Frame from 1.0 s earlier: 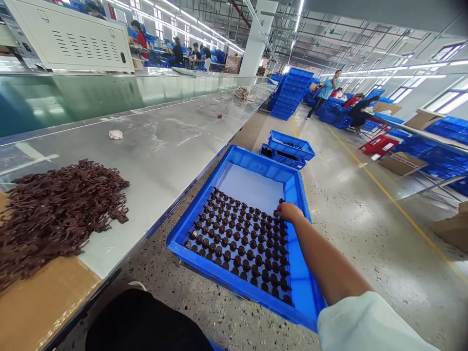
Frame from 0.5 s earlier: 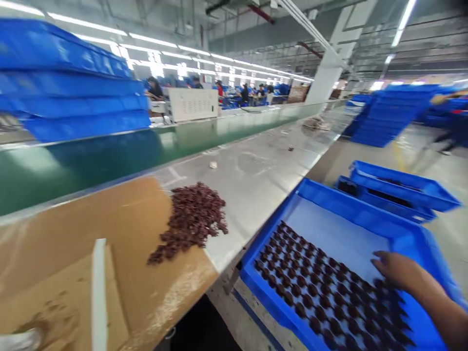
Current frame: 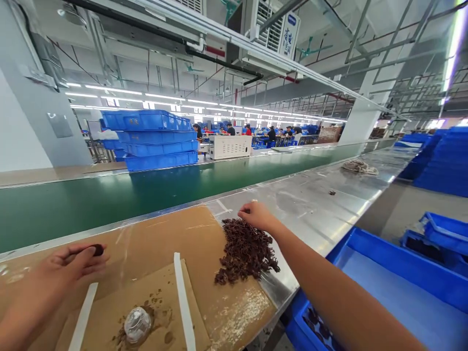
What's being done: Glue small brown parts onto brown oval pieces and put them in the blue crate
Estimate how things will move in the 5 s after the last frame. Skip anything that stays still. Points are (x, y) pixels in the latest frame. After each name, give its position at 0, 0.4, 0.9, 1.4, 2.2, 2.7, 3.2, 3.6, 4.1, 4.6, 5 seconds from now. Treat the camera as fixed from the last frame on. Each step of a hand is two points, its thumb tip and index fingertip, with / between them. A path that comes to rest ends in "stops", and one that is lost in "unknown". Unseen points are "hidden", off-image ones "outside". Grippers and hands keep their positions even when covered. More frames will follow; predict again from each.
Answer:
brown oval piece: hidden (86, 254) (91, 259) (101, 257) (101, 264) (101, 263) (103, 263) (107, 263) (114, 262) (116, 264) (118, 265)
small brown pronged part: hidden (222, 214) (139, 244) (121, 297) (122, 313) (126, 312) (130, 311) (131, 297) (132, 260) (122, 255) (120, 260)
right hand: (238, 214)/(241, 214) (217, 213)/(221, 212) (134, 242)/(141, 241) (121, 295)/(121, 302) (119, 315)/(130, 323) (124, 312)/(134, 319) (131, 312)/(138, 320) (126, 296)/(134, 301) (127, 251)/(135, 257) (123, 249)/(127, 253) (122, 255)/(122, 258)

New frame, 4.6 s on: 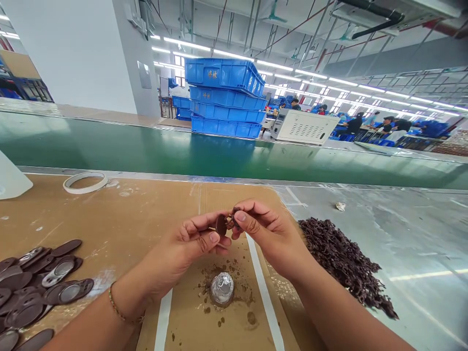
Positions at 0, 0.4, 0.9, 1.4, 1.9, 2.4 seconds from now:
brown oval piece: (221, 225) (222, 226) (222, 226) (221, 227) (215, 237) (213, 237)
small brown pronged part: (232, 219) (229, 223) (225, 224) (223, 226) (217, 236) (214, 236)
left hand: (223, 233)/(234, 216) (223, 233)/(232, 217) (224, 231)/(232, 214) (225, 232)/(231, 215) (223, 234)/(225, 237) (224, 235)/(223, 232)
right hand: (236, 214)/(233, 218) (233, 220)/(229, 222) (228, 223)/(227, 227) (225, 225)/(229, 233) (222, 232)/(232, 243) (218, 235)/(228, 245)

